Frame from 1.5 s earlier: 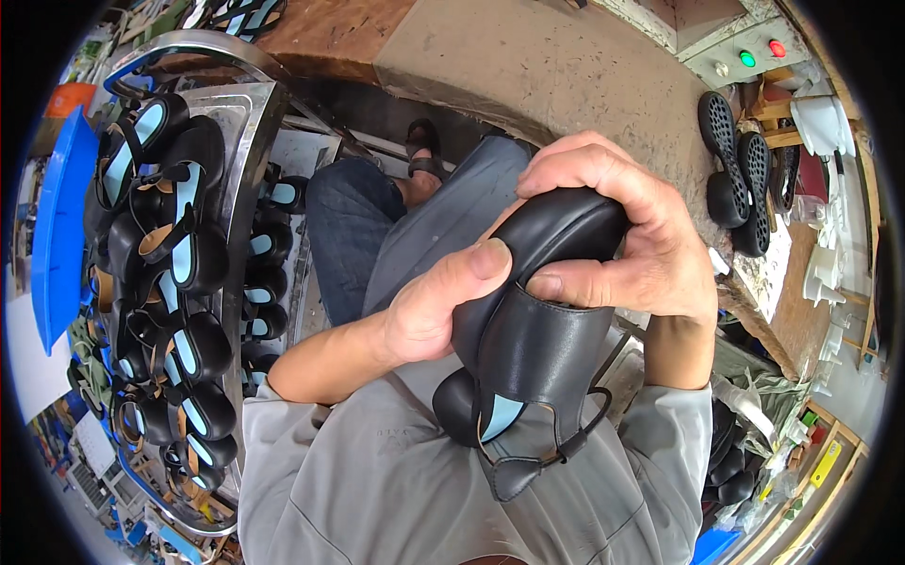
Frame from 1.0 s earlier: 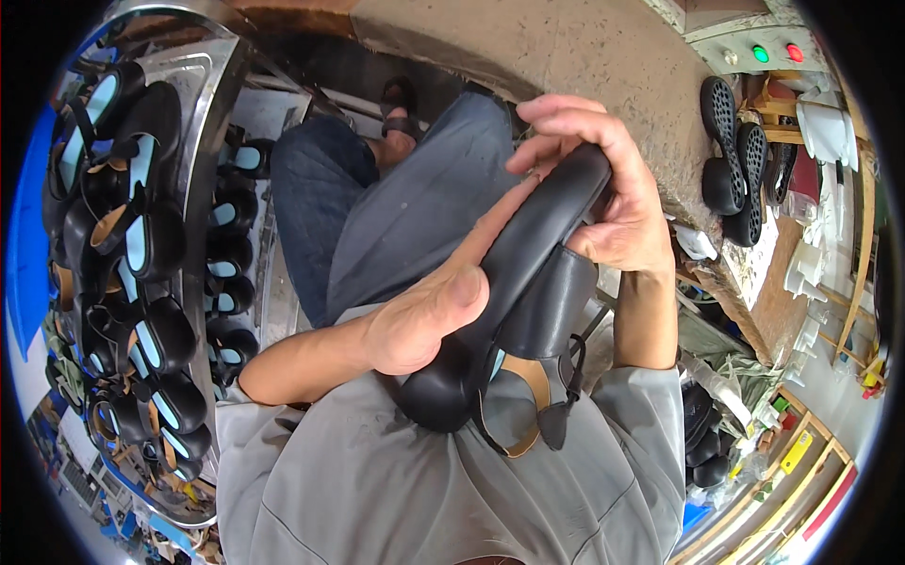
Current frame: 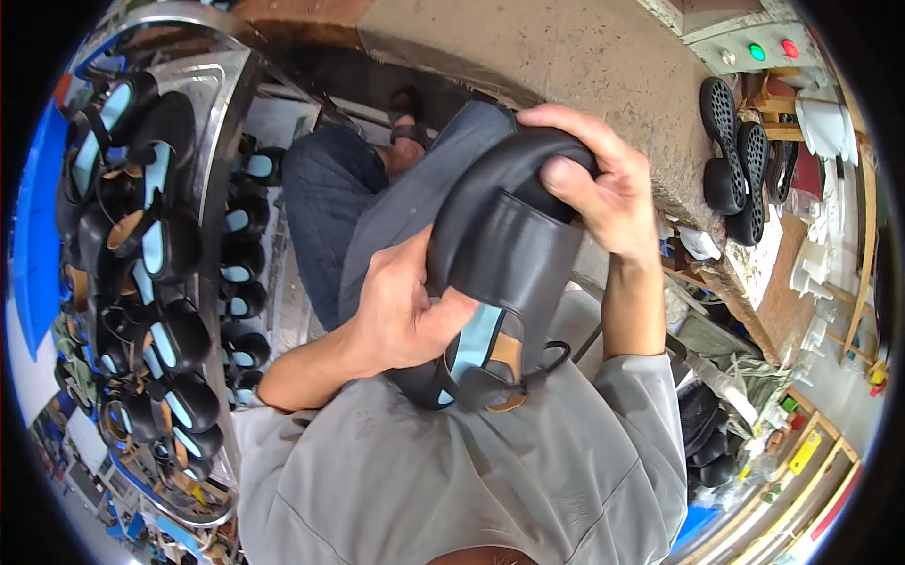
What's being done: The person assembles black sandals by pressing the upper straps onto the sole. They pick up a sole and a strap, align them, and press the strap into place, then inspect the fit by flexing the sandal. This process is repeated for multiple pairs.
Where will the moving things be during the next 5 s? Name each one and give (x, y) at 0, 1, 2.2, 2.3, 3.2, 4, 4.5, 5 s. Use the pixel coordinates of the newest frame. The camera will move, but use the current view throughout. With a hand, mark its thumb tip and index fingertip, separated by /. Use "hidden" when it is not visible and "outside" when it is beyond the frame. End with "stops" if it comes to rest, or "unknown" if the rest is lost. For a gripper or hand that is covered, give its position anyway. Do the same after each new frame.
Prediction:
black sandal with round heel and light blue insole: (495, 268) (460, 267) hidden hidden hidden hidden hidden hidden
black strapped sandal upper with blue insole and white underside: hidden hidden hidden hidden hidden outside (778, 95) (782, 74)
black strapped sandal upper with white underside: hidden hidden hidden hidden hidden (391, 8) outside outside
left hand: (478, 287)/(474, 232) (250, 229)/(217, 90) unknown
right hand: (535, 181)/(527, 120) (512, 350)/(607, 308) (451, 40)/(453, 28) (449, 41)/(453, 29) outside (591, 40)/(592, 21) (732, 150)/(734, 137) (743, 157)/(731, 135)

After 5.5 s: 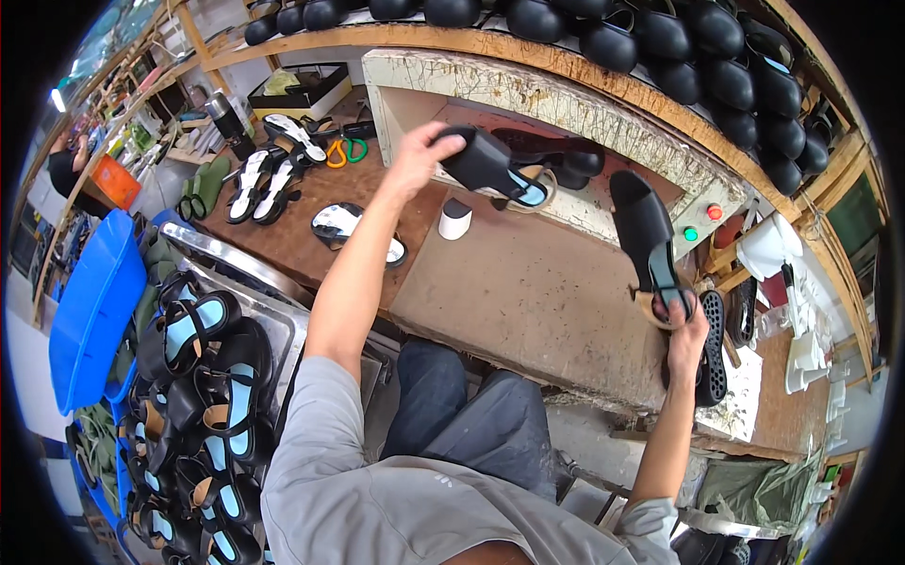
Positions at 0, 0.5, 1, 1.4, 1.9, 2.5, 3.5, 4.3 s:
black strapped sandal upper with blue insole and white underside: (651, 247) (503, 207) (505, 213) (505, 213) (505, 213) (505, 213) hidden hidden
black strapped sandal upper with blue insole and white underside: (492, 167) (467, 418) (478, 418) (474, 422) (454, 415) (608, 402) (491, 450) (494, 457)
black honeycomb sole with round heel: (554, 154) (554, 154) (551, 152) (552, 151) (516, 318) (520, 311) (465, 389) (463, 407)
left hand: (460, 148)/(463, 138) (475, 382)/(485, 374) (467, 382)/(488, 371) (457, 383)/(481, 372) (405, 323)/(440, 324) (474, 288)/(437, 274) (463, 411)/(474, 354) (474, 415)/(481, 365)
right hand: (671, 298)/(667, 295) (553, 216)/(548, 203) (589, 163)/(609, 142) (587, 176)/(607, 161) (528, 382)/(550, 355) (609, 417)/(579, 406) (501, 464)/(497, 449) (503, 462)/(500, 445)

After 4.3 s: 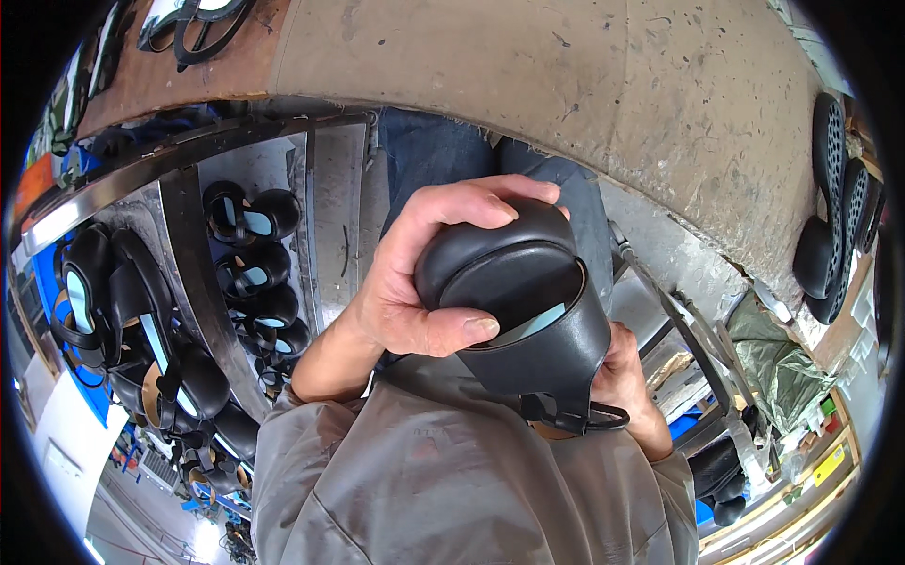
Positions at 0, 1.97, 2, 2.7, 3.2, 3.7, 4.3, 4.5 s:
black strapped sandal upper with blue insole and white underside: (534, 328) (538, 372) (537, 375) (533, 383) (606, 357) (590, 357) (541, 473) (537, 476)
black honeycomb sole with round heel: (474, 247) (476, 289) (476, 292) (477, 327) (563, 270) (566, 273) (513, 400) (513, 398)
left hand: (492, 332)/(506, 207) (530, 333)/(528, 251) (529, 334)/(530, 253) (529, 353)/(561, 296) (573, 398)/(558, 292) (552, 356)/(533, 284) (522, 525)/(532, 526) (499, 531)/(496, 541)
right hand: (548, 352)/(545, 322) (552, 368)/(548, 336) (553, 367)/(548, 337) (546, 377)/(551, 357) (632, 354)/(585, 317) (618, 369)/(571, 323) (528, 411)/(543, 393) (543, 410)/(549, 388)

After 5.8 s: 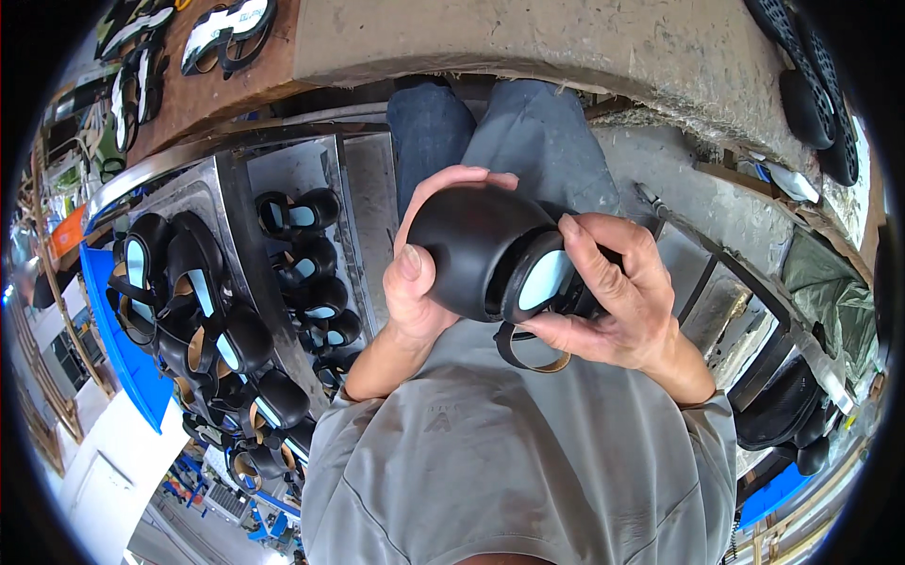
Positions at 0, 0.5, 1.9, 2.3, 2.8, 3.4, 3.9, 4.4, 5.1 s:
black strapped sandal upper with blue insole and white underside: (544, 290) (548, 287) (509, 371) (501, 348) (430, 351) (432, 434) (533, 434) (566, 446) (559, 460)
black honeycomb sole with round heel: (470, 251) (471, 253) (449, 243) (436, 232) (415, 224) (419, 325) (483, 349) (534, 362) (512, 367)
left hand: (403, 254)/(478, 164) (426, 267)/(473, 170) (421, 337)/(468, 142) (459, 329)/(404, 163) (406, 313)/(359, 158) (457, 392)/(382, 329) (405, 452)/(403, 241) (511, 429)/(495, 393) (516, 430)/(495, 411)
right hand: (534, 317)/(560, 222) (542, 329)/(554, 223) (551, 305)/(511, 140) (516, 275)/(478, 131) (500, 225)/(422, 117) (455, 407)/(391, 209) (560, 384)/(484, 120) (724, 301)/(595, 110) (589, 412)/(546, 199)

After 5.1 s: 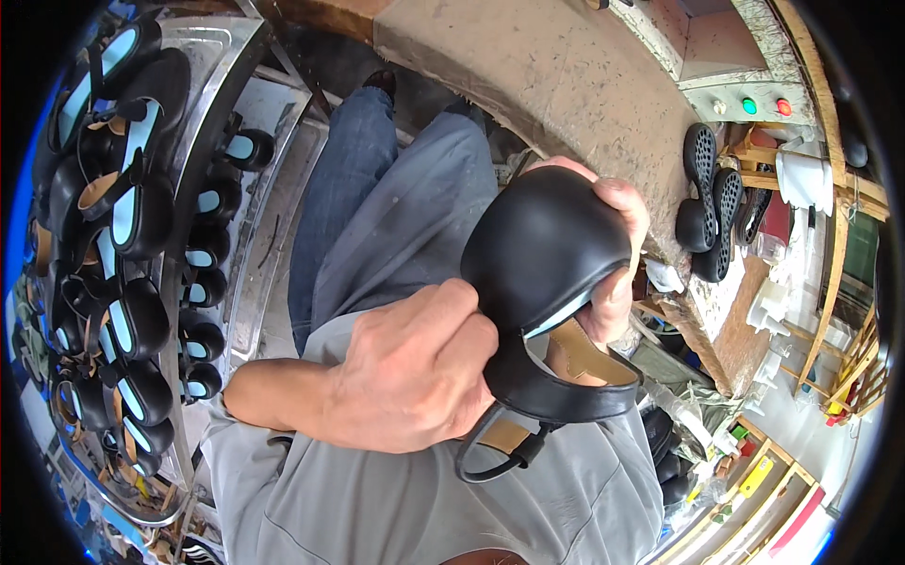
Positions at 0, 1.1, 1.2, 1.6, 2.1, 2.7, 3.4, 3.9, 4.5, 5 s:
black strapped sandal upper with blue insole and white underside: (552, 360) (383, 284) (388, 281) (400, 274) (408, 288) (418, 283) (490, 279) (530, 312) (502, 207) (388, 328)
black honeycomb sole with round heel: (526, 268) (473, 246) (474, 245) (486, 243) (501, 237) (520, 223) (461, 186) (502, 209) (488, 254) (448, 297)
left hand: (485, 357)/(473, 330) (427, 338)/(434, 288) (427, 329)/(434, 279) (435, 324)/(445, 261) (454, 366)/(476, 288) (462, 360)/(485, 309) (469, 303)/(482, 255) (501, 270)/(512, 154) (323, 187)/(351, 132) (384, 165)/(415, 114)
right hand: (611, 275)/(587, 167) (455, 305)/(405, 265) (456, 311)/(409, 262) (469, 352)/(394, 267) (489, 377)/(389, 274) (492, 367)/(396, 276) (593, 229)/(541, 96) (520, 288)/(551, 155) (647, 207)/(662, 185) (455, 319)/(401, 292)

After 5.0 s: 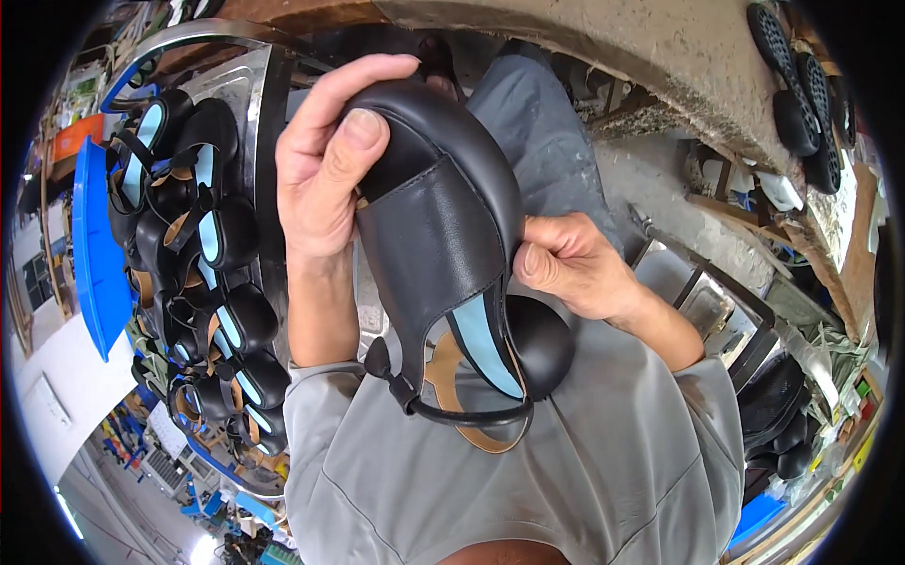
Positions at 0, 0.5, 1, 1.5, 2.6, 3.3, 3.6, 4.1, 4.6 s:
black strapped sandal upper with blue insole and white underside: (441, 275) (466, 253) (514, 250) (513, 280) (668, 205) (674, 262) (712, 198) (712, 216) (651, 219)
black honeycomb sole with round heel: (502, 233) (523, 203) (550, 146) (583, 225) (660, 61) (619, 245) (661, 129) (663, 168) (581, 209)
left hand: (376, 118)/(402, 63) (453, 192)/(427, 45) (517, 205)/(494, 38) (514, 206)/(523, 56) (692, 99)/(642, 31) (647, 161)/(678, 191) (608, 84)/(679, 112) (663, 63)/(679, 99) (599, 62)/(650, 102)
right hand: (521, 257)/(468, 239) (556, 176)/(492, 204) (571, 168)/(525, 127) (600, 162)/(537, 126) (724, 153)/(668, 93) (747, 215)/(702, 129) (708, 143)/(684, 69) (703, 164)/(691, 77) (615, 140)/(594, 40)

